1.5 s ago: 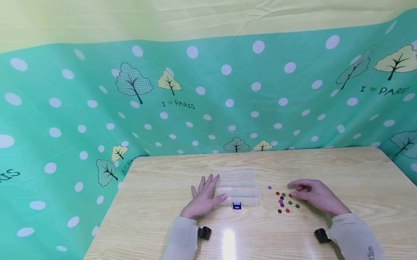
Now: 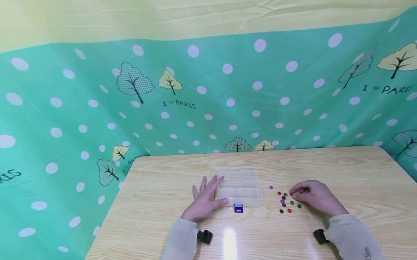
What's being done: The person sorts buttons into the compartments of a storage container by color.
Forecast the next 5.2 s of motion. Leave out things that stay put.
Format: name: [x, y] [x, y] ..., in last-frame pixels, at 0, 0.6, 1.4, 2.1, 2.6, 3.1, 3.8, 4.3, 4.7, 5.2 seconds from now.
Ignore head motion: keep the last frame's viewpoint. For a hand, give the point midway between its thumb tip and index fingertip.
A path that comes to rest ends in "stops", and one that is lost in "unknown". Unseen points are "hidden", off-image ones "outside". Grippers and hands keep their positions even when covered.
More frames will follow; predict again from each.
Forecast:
small red button: [291, 194] [292, 194] [292, 193] [293, 191] [294, 192] [292, 190] [285, 187] [277, 185] [272, 184] [264, 183]
right hand: [291, 196] [292, 197] [293, 195] [292, 193] [293, 195] [290, 193] [283, 190] [275, 188] [269, 188] [262, 187]

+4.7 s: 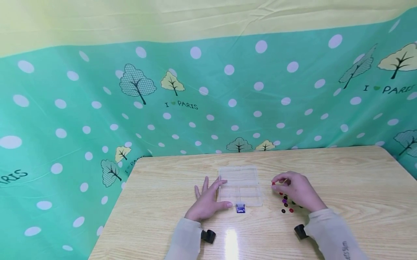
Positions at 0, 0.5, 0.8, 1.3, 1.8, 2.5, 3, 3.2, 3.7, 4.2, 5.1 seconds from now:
small red button: [274, 183] [266, 183] [262, 184] [255, 185] [248, 186] [245, 187] [244, 187] [245, 188] [246, 191] stops
right hand: [271, 188] [264, 187] [260, 187] [253, 189] [246, 189] [242, 190] [241, 190] [241, 190] [243, 188] [249, 187] [268, 189]

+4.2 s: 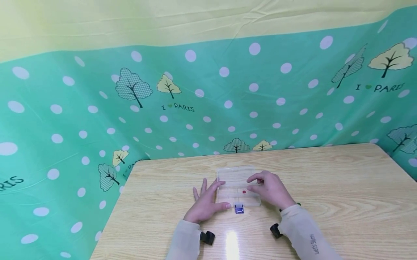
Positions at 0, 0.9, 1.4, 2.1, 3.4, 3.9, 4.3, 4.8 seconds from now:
right hand: [247, 187] [265, 188] [275, 193] [283, 201] [287, 210] stops

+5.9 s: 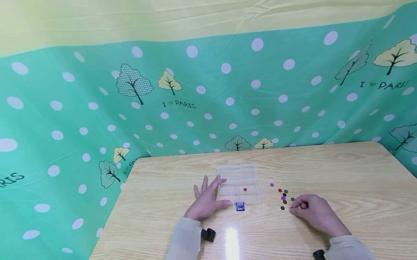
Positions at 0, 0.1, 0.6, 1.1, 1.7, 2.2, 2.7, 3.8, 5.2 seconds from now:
small red button: [292, 207] [292, 207] [291, 207] [292, 203] [292, 203] [293, 204] [293, 205] [291, 201] [278, 192]
right hand: [291, 212] [291, 212] [289, 210] [290, 207] [290, 206] [290, 207] [291, 209] [288, 205] [276, 196]

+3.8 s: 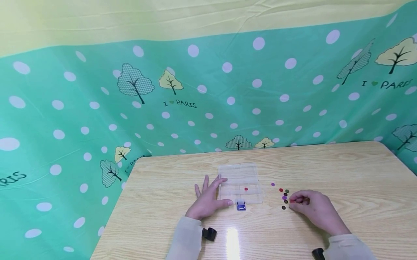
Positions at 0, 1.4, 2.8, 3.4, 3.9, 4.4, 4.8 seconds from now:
small red button: [293, 201] [279, 192] [263, 186] [256, 185] [252, 184] stops
right hand: [290, 205] [277, 195] [261, 189] [254, 188] [250, 187] stops

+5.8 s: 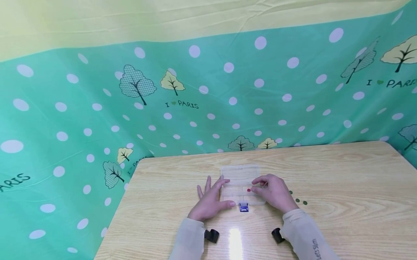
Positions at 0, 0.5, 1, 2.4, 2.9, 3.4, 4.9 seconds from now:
right hand: [251, 188] [255, 185] [263, 181] [280, 185] [282, 189] [283, 191] [283, 194]

